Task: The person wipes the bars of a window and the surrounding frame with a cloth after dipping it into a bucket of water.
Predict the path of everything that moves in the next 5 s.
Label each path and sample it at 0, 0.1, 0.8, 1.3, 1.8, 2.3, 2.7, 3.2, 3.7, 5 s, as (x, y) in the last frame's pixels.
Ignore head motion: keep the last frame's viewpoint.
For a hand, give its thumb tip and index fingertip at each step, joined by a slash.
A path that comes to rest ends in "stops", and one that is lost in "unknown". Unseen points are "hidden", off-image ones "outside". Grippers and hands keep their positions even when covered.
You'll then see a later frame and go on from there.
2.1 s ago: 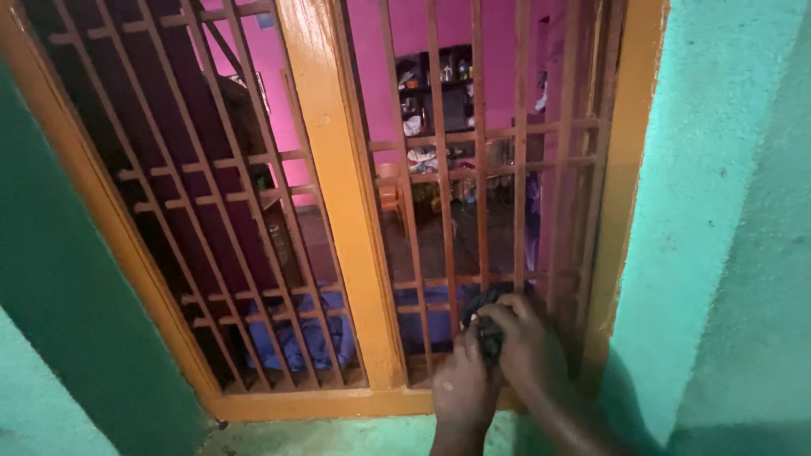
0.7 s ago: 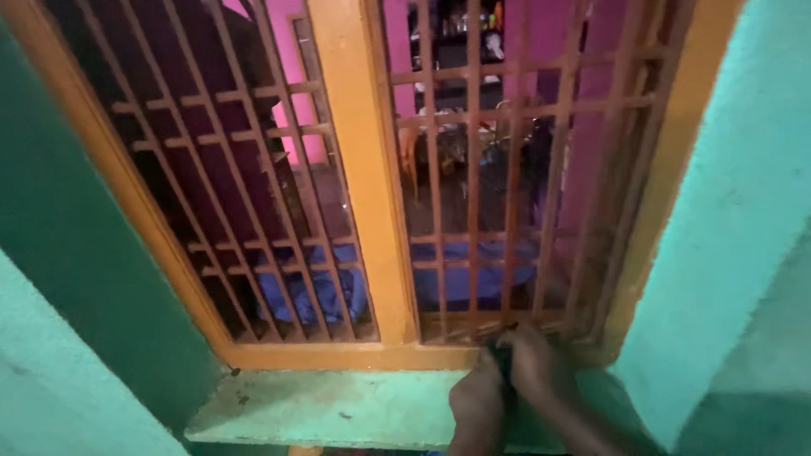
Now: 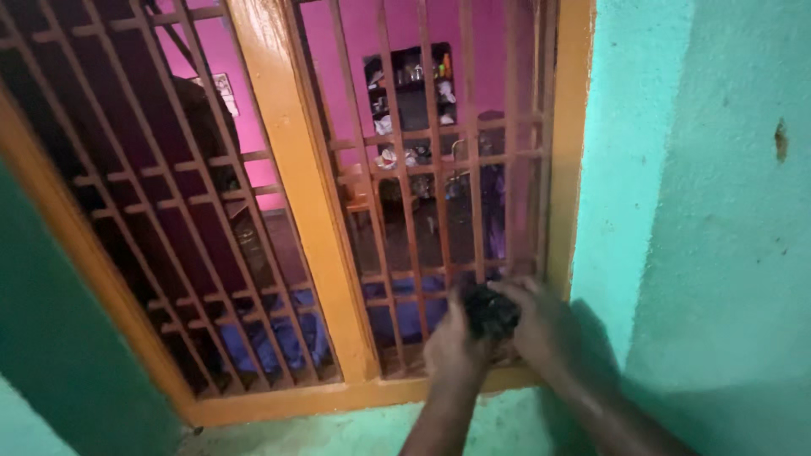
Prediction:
dark cloth: (489, 313) (490, 308) (497, 330) (509, 368) (522, 354) (513, 349) (525, 356) (508, 360) (499, 278) (481, 256)
left hand: (493, 337)/(460, 287) (477, 323)/(457, 285) (481, 333)/(479, 325) (507, 378)/(486, 351) (529, 366)/(508, 335) (483, 333)/(492, 339) (501, 329)/(525, 329) (500, 343)/(522, 337) (504, 293)/(513, 287) (481, 245)/(490, 244)
right hand: (517, 317)/(496, 287) (516, 310)/(495, 287) (502, 359)/(497, 321) (514, 365)/(504, 348) (531, 355)/(519, 324) (515, 356)/(514, 317) (535, 345)/(519, 317) (524, 355)/(510, 338) (529, 292)/(512, 276) (496, 235)/(482, 218)

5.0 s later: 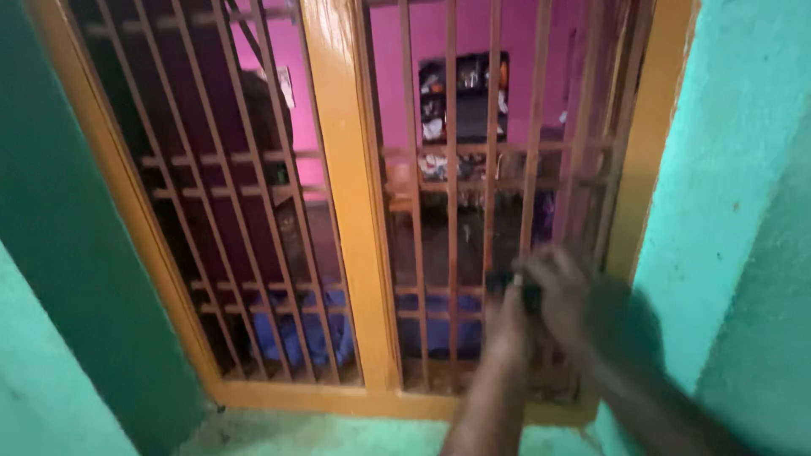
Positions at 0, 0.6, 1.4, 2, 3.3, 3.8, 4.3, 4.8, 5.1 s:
dark cloth: (512, 290) (520, 356) (519, 239) (520, 247) (512, 253) (521, 279) (507, 300) (549, 174) (528, 169)
left hand: (514, 278)/(524, 278) (510, 352)/(533, 363) (527, 237)/(541, 244) (531, 243)/(544, 248) (531, 248)/(522, 254) (549, 280)/(537, 274) (530, 297)/(534, 296) (560, 181)/(549, 164) (530, 204)/(501, 177)
right hand: (530, 272)/(517, 253) (533, 355)/(518, 336) (543, 236)/(526, 222) (547, 241)/(531, 229) (536, 252)/(525, 240) (546, 287)/(531, 261) (536, 308)/(517, 290) (596, 195)/(556, 150) (556, 198)/(534, 174)

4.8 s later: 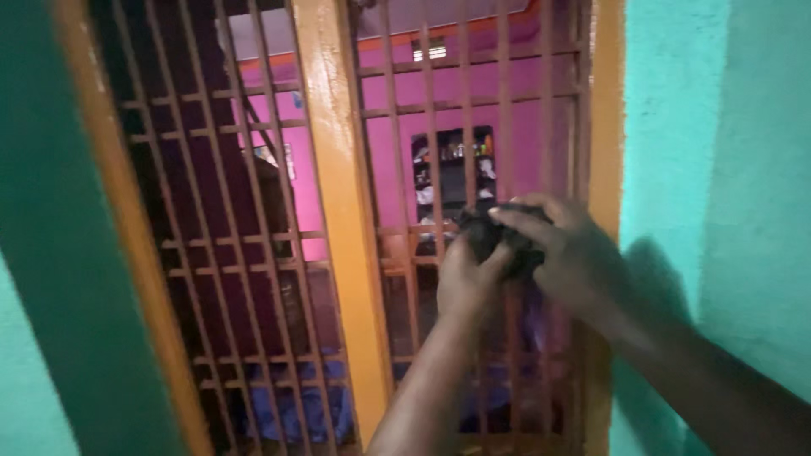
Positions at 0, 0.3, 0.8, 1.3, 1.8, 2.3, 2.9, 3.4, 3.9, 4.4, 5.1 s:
dark cloth: (502, 236) (488, 233) (495, 280) (530, 186) (508, 198) (490, 219) (500, 111) (497, 144) (504, 174) (503, 80) (504, 11)
left hand: (510, 241)/(502, 228) (491, 260)/(468, 239) (490, 293)/(470, 253) (515, 194)/(493, 175) (494, 201)/(480, 173) (471, 231)/(464, 210) (483, 114)/(475, 99) (480, 162)/(478, 150) (494, 176)/(480, 158) (485, 88)/(475, 66) outside
right hand: (539, 251)/(505, 218) (512, 255)/(493, 236) (521, 295)/(500, 275) (543, 172)/(539, 159) (528, 199)/(508, 178) (512, 231)/(488, 206) (501, 100)/(505, 98) (512, 170)/(500, 142) (511, 165)/(513, 159) (518, 79)/(508, 56) (505, 21)/outside

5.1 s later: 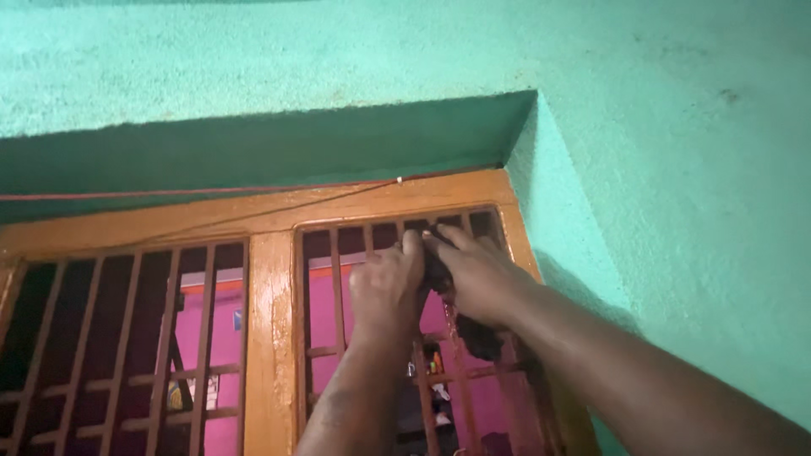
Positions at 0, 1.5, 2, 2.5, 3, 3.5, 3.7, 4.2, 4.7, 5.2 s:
dark cloth: (446, 281) (468, 226) (481, 247) (504, 282) (477, 247) (484, 272) (499, 283) (489, 274) (514, 318) (503, 291)
left hand: (414, 272)/(406, 250) (462, 241)/(442, 196) (467, 255)/(447, 222) (488, 298)/(468, 253) (468, 264)/(442, 228) (487, 281)/(456, 236) (496, 304)/(467, 250) (474, 277)/(452, 245) (491, 314)/(472, 289) (486, 292)/(462, 261)
right hand: (448, 289)/(426, 230) (482, 218)/(458, 190) (482, 236)/(472, 220) (504, 282)/(500, 266) (490, 249)/(460, 212) (503, 268)/(472, 251) (511, 276)/(485, 272) (495, 265)/(474, 244) (506, 316)/(499, 297) (502, 282)/(492, 258)

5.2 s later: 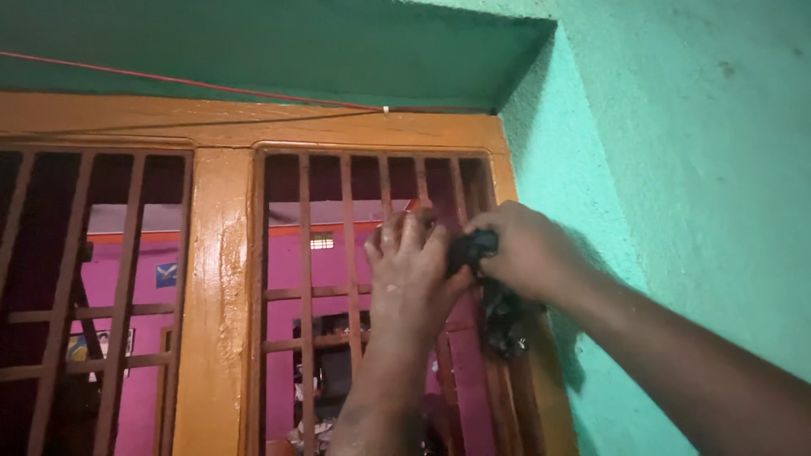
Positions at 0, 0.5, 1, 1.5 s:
dark cloth: (485, 272) (495, 322) (478, 289) (502, 320)
left hand: (466, 273)/(443, 235) (480, 322)/(463, 279) (469, 300)/(443, 258) (480, 323)/(460, 287)
right hand: (484, 263)/(473, 235) (491, 318)/(479, 286) (481, 284)/(462, 257) (497, 324)/(486, 299)

